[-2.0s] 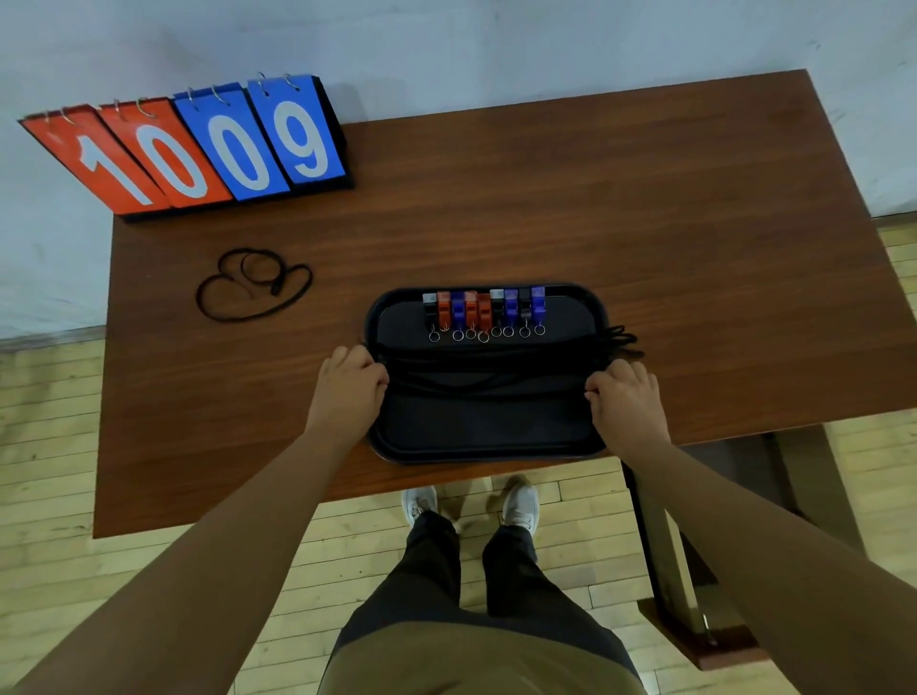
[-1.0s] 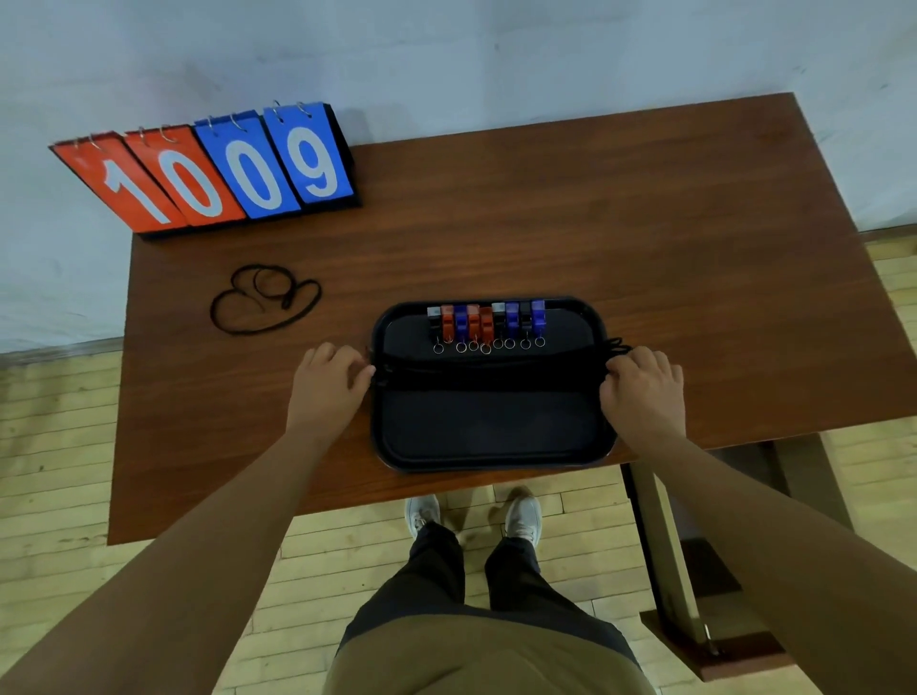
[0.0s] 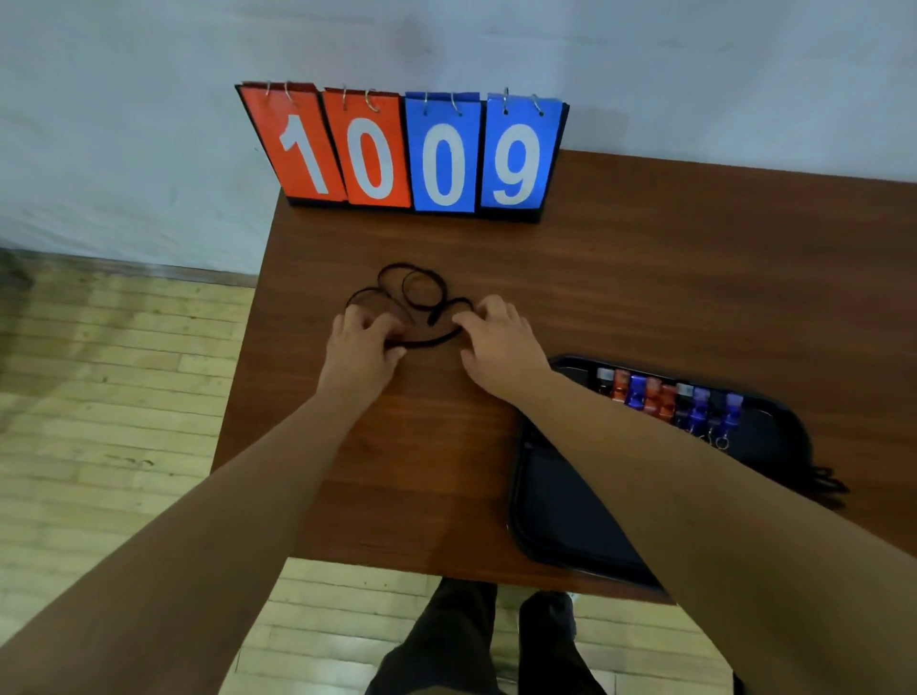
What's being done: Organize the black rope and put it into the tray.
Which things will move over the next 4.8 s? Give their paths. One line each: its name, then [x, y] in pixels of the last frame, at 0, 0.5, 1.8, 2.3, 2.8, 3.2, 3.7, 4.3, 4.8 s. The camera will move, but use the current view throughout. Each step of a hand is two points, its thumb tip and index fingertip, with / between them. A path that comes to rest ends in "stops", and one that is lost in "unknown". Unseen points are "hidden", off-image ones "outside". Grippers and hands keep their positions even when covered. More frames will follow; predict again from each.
black rope: [413, 305] [437, 284] [883, 331] [762, 412] [709, 460] [674, 491] [660, 492] [661, 484] hidden
left hand: [400, 349]/[394, 334] [398, 290]/[400, 289] [878, 284]/[863, 279] [674, 398]/[661, 398] [562, 421]/[573, 432] [535, 455]/[539, 451] [526, 459]/[531, 456] [525, 465]/[524, 438] [518, 498]/[475, 477]
right hand: [466, 348]/[459, 318] [489, 282]/[488, 291] [908, 330]/[840, 336] [858, 433]/[821, 429] [856, 489]/[828, 482] [817, 536]/[805, 524] [796, 529]/[786, 522] [803, 525]/[799, 504] [777, 411]/[784, 386]

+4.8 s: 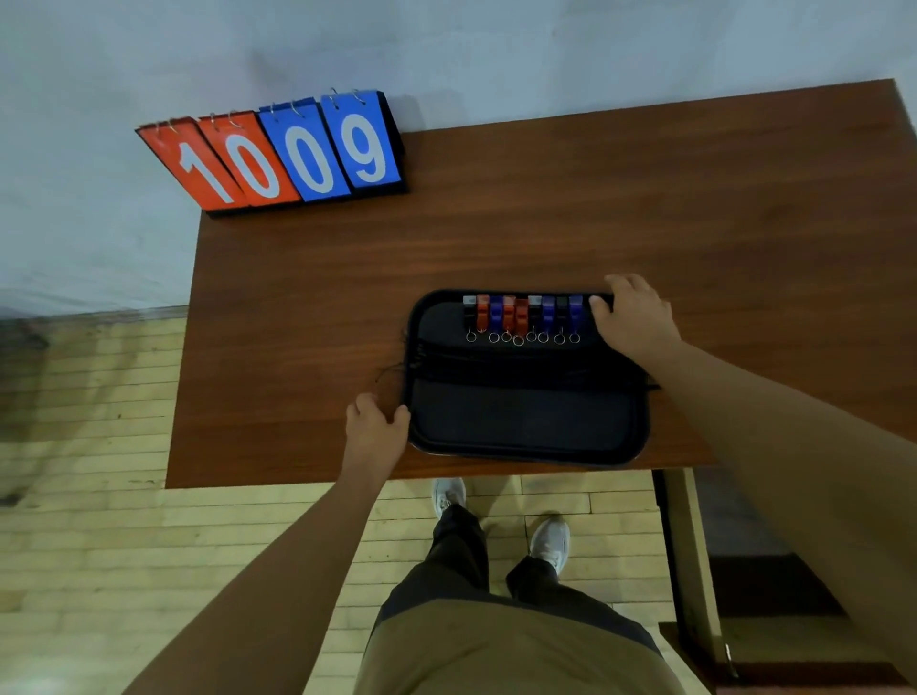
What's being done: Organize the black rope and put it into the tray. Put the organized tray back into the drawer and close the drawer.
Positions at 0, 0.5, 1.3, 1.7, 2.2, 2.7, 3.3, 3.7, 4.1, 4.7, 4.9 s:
black tray with whistles: [526, 377] [517, 374] [508, 374] [511, 363] [512, 359] [585, 312] [786, 318] [909, 403] outside outside outside
left hand: [404, 407]/[377, 401] [411, 386]/[395, 392] [431, 358]/[410, 337] [424, 353]/[420, 338] [426, 370]/[428, 367] [471, 302]/[475, 301] [639, 256]/[633, 249] [764, 303]/[758, 295] [870, 335]/[853, 322] [884, 506]/[873, 497] [861, 551]/[862, 545]
right hand: [595, 299]/[610, 282] [608, 310]/[619, 301] [637, 384]/[627, 392] [622, 359]/[609, 357] [608, 356]/[602, 347] [715, 329]/[701, 322] outside outside outside outside outside

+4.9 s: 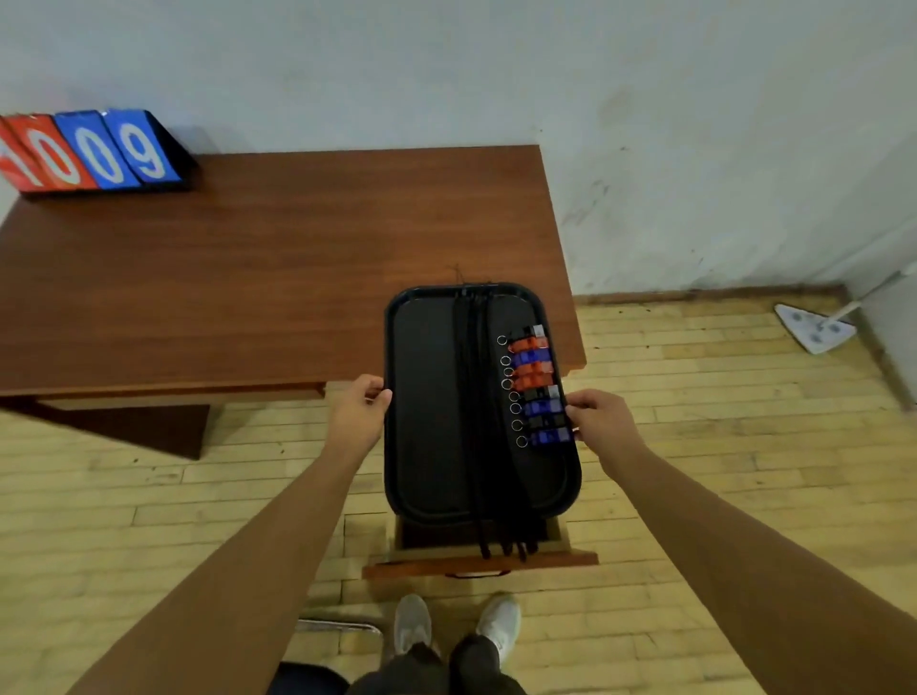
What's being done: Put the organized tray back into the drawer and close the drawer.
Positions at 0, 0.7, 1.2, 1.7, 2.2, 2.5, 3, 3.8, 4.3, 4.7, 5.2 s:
black tray with whistles: [480, 403] [480, 490] [481, 487] [478, 473] [473, 462] [473, 459] [473, 451] [470, 450] [466, 458] stops
wooden desk drawer: [477, 539] [477, 539] [477, 539] [477, 539] [477, 539] [477, 539] [477, 539] [477, 539] [477, 539] [475, 462] [476, 450]
left hand: [384, 390]/[389, 389] [396, 474]/[404, 472] [408, 475]/[410, 469] [407, 462]/[406, 454] [403, 455]/[401, 446] [402, 457]/[404, 451] [424, 444]/[416, 439] [427, 453]/[411, 447] [436, 526]/[441, 530] [410, 552]/[414, 570] [404, 525]/[410, 532]
right hand: [572, 416]/[556, 410] [565, 501]/[554, 497] [559, 505]/[550, 502] [550, 484]/[543, 475] [543, 466]/[537, 454] [538, 468]/[527, 467] [524, 442]/[509, 452] [518, 454]/[519, 461] [528, 521]/[515, 533] [530, 551]/[530, 568] [526, 516]/[526, 528]

